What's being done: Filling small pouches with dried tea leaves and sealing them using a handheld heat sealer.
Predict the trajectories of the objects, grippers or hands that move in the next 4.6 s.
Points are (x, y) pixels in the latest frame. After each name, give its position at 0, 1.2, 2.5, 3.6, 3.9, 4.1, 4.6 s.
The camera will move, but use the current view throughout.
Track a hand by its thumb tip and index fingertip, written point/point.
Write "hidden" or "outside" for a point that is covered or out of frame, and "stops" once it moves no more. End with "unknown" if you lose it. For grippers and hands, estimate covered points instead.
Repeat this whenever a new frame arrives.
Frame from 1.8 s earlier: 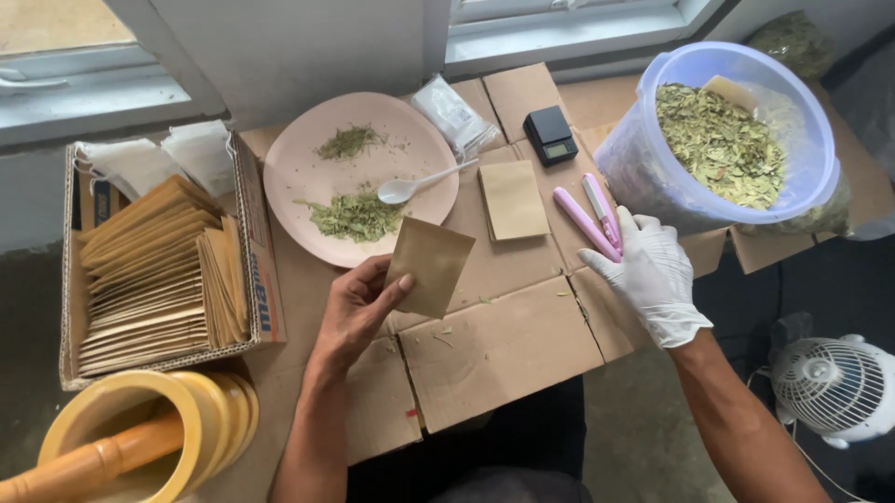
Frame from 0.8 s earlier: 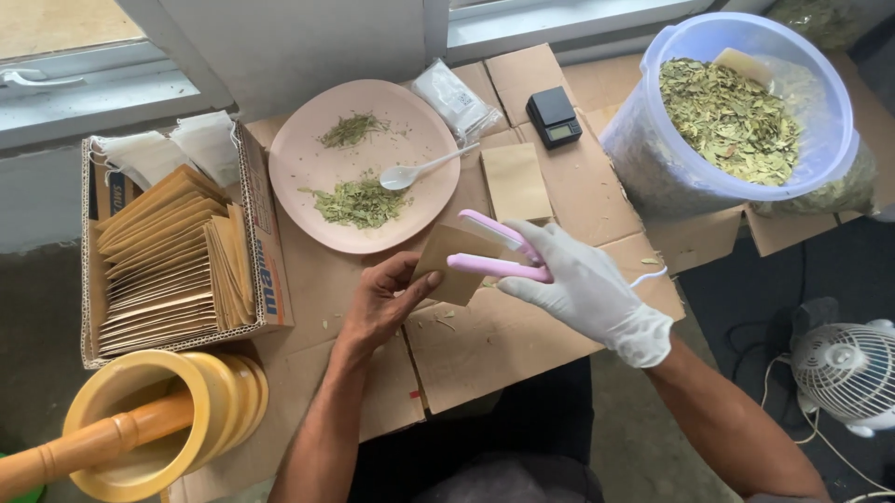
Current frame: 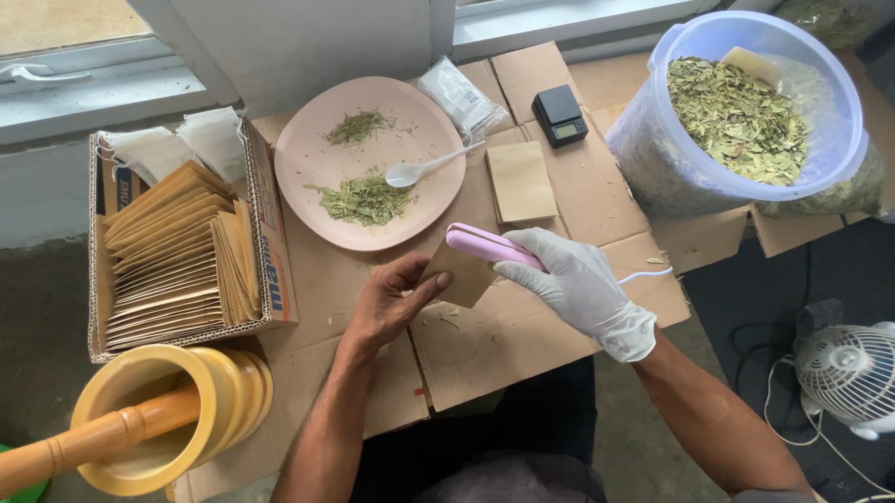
left hand: (455, 279)/(454, 270) (448, 285)/(448, 271) (431, 271)/(449, 273) (425, 269)/(445, 279) (426, 263)/(447, 249) stops
right hand: (501, 267)/(501, 238) (495, 263)/(491, 262) (497, 259)/(498, 227) stops

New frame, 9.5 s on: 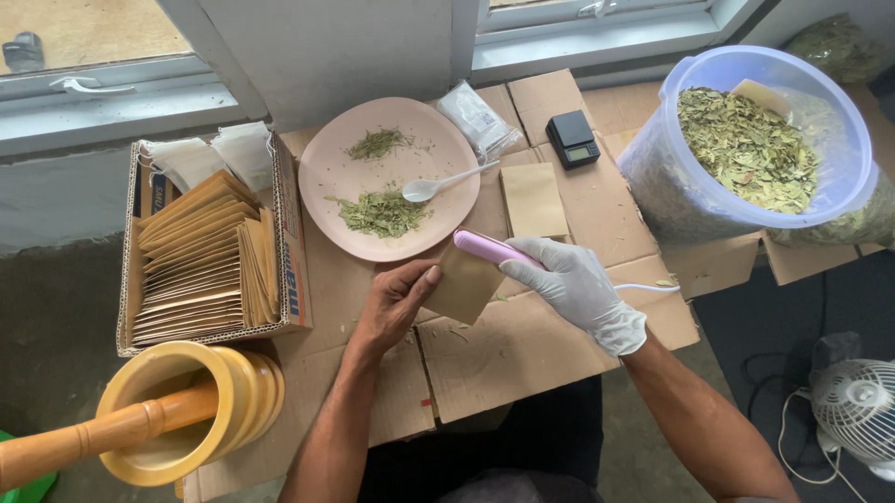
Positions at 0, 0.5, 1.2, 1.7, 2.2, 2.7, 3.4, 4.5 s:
brown paper pouch: (464, 284) (467, 274) (466, 271) (462, 268) (455, 262) (443, 250) (444, 262) (139, 127)
pink handheld heat sealer: (501, 254) (519, 241) (622, 214) (608, 220) (608, 219) (617, 235) stops
left hand: (437, 271)/(454, 264) (437, 268)/(455, 263) (437, 266)/(454, 258) (429, 264)/(446, 255) (421, 257)/(439, 250) (402, 251)/(419, 240) (422, 275)/(449, 231) (90, 137)/(86, 133)
right hand: (503, 265)/(500, 244) (513, 258)/(513, 226) (604, 231)/(635, 204) (591, 238)/(622, 211) (582, 216)/(596, 198) (467, 269)/(472, 248) (457, 258)/(454, 252) (544, 240)/(536, 223)

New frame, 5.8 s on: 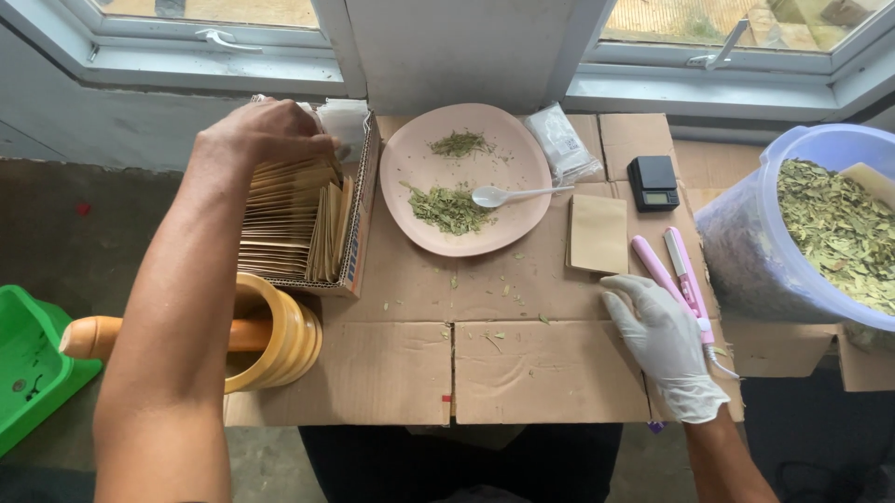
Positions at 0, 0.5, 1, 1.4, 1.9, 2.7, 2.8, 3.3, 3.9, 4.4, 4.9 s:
brown paper pouch: (310, 123) (326, 160) (321, 152) (325, 157) (325, 175) (329, 174) (328, 177) (326, 177) hidden hidden hidden
left hand: (344, 144)/(321, 147) (333, 144)/(323, 163) (313, 130)/(301, 161) (323, 134)/(312, 165) (329, 147)/(320, 168) (336, 157)/(335, 171) (333, 161)/(333, 175) (330, 162)/(329, 172) (330, 164)/(318, 185) (315, 152)/(311, 154) (292, 134)/(299, 140)
right hand: (604, 296)/(600, 279) (577, 296)/(573, 279) (576, 292)/(571, 279) (575, 292)/(570, 279) (576, 293)/(570, 281) (330, 293)/(328, 261) (334, 295)/(332, 264) (332, 294)/(327, 260) (329, 293)/(307, 235) (331, 292)/(309, 237) (329, 299)/(314, 234)

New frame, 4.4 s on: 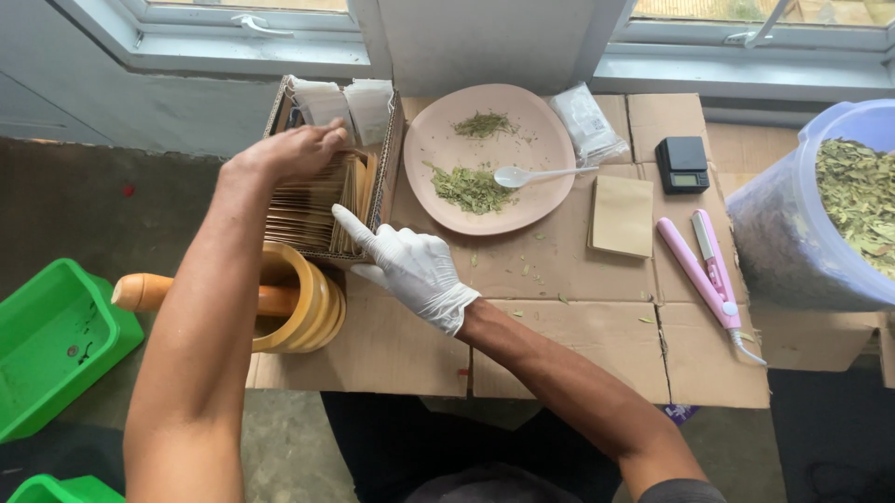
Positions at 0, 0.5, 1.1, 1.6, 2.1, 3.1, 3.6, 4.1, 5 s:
white tea bag: hidden hidden hidden hidden (296, 86) (347, 37) (544, 244) (577, 256) (542, 267)
left hand: (343, 130)/(339, 133) (321, 113)/(328, 120) (332, 120)/(298, 125) (331, 131)/(299, 106) (322, 127)/(309, 114) (329, 46)/(328, 40) (527, 245)/(523, 238) (532, 288)/(508, 306) (541, 289)/(520, 215)
right hand: (356, 266)/(336, 209) (354, 271)/(341, 206) (594, 269)/(588, 254) (588, 267)/(580, 255) (587, 264)/(578, 251) (593, 269)/(582, 258) (578, 240)/(583, 201) (582, 233)/(581, 226) (548, 251)/(546, 251)

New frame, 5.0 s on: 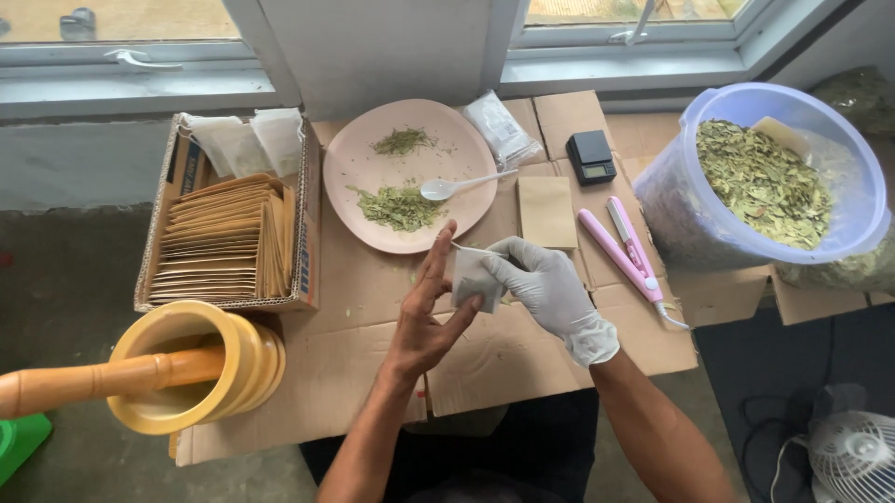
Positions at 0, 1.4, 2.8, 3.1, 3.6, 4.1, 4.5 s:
pink handheld heat sealer: (625, 251) (584, 253) (495, 275) stops
white tea bag: (477, 278) (453, 267) (465, 290) stops
left hand: (480, 299)/(446, 231) (451, 288)/(438, 212) (467, 303)/(464, 232) (467, 305)/(460, 230) (466, 306)/(450, 223) stops
right hand: (481, 261)/(479, 261) (573, 281)/(585, 237) (486, 291)/(493, 267) stops

